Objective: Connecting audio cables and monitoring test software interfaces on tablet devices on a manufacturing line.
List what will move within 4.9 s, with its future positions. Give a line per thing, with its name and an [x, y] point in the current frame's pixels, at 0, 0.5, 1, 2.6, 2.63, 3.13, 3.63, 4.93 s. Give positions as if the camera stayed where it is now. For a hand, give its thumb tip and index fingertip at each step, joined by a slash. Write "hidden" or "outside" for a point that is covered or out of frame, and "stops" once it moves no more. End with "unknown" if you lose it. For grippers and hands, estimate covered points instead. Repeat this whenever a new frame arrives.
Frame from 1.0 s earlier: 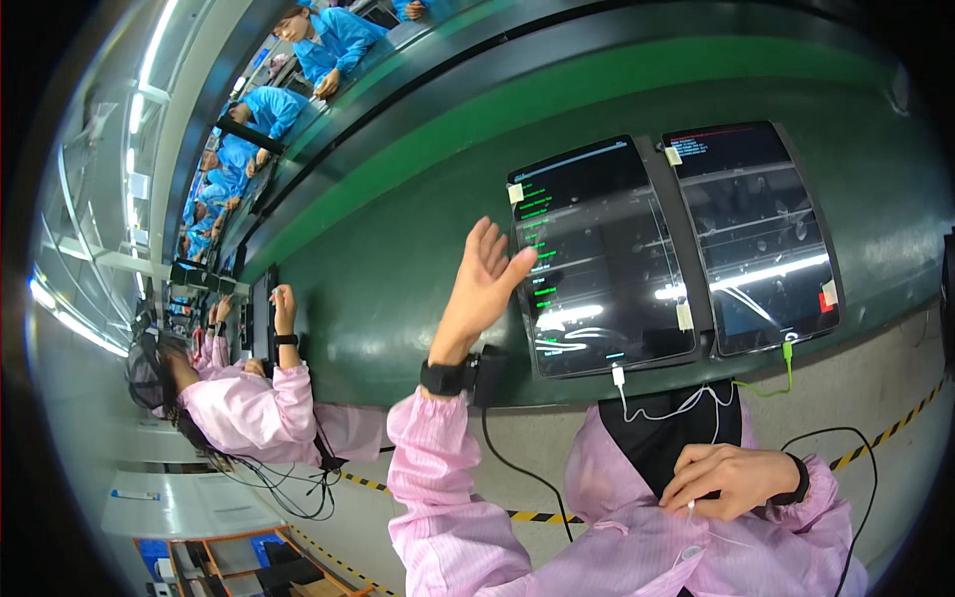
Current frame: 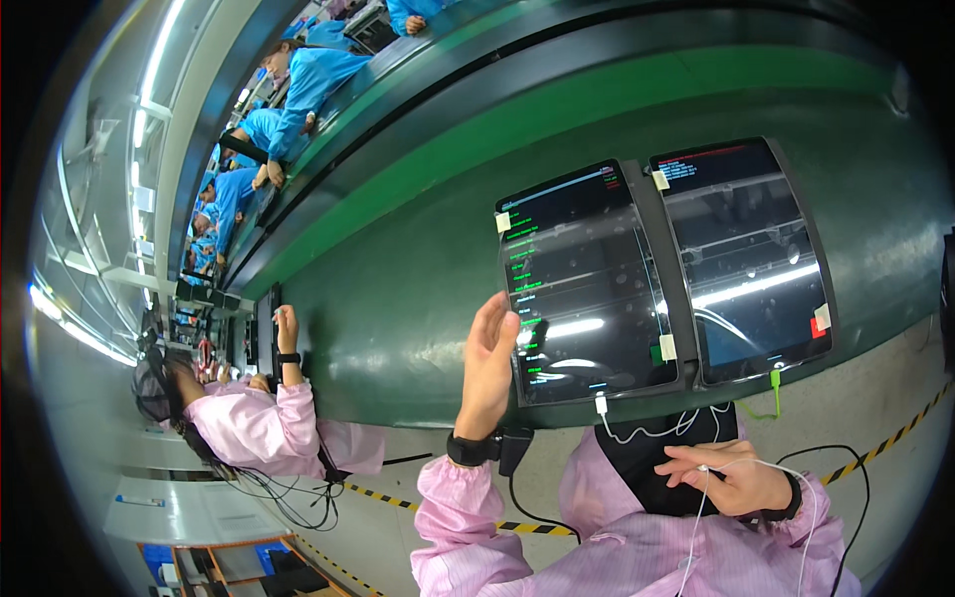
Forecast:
white earphone cable with inline remote: [704, 470] [699, 473] [675, 492] stops
left hand: [516, 316]/[504, 294] [550, 363]/[510, 314] [573, 398]/[514, 318] [551, 386]/[522, 327] [551, 385]/[521, 325] [537, 368]/[520, 324] [530, 317]/[519, 289] [529, 318]/[519, 292]
right hand: [685, 479]/[666, 448] [681, 479]/[662, 471] [800, 421]/[792, 397] [876, 293]/[848, 294] [876, 291]/[848, 293] [874, 292]/[848, 298] [871, 291]/[847, 299] [868, 285]/[842, 294]

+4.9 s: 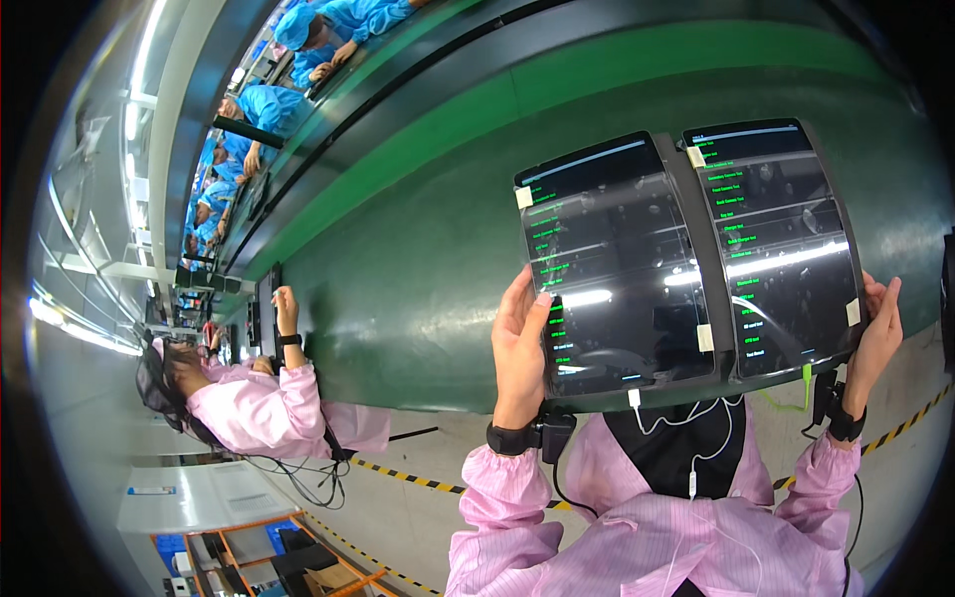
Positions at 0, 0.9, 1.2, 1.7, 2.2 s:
left hand: [546, 298]/[534, 269] [540, 309]/[531, 279] [544, 312]/[532, 278] [549, 317]/[536, 279] [588, 348]/[545, 277]

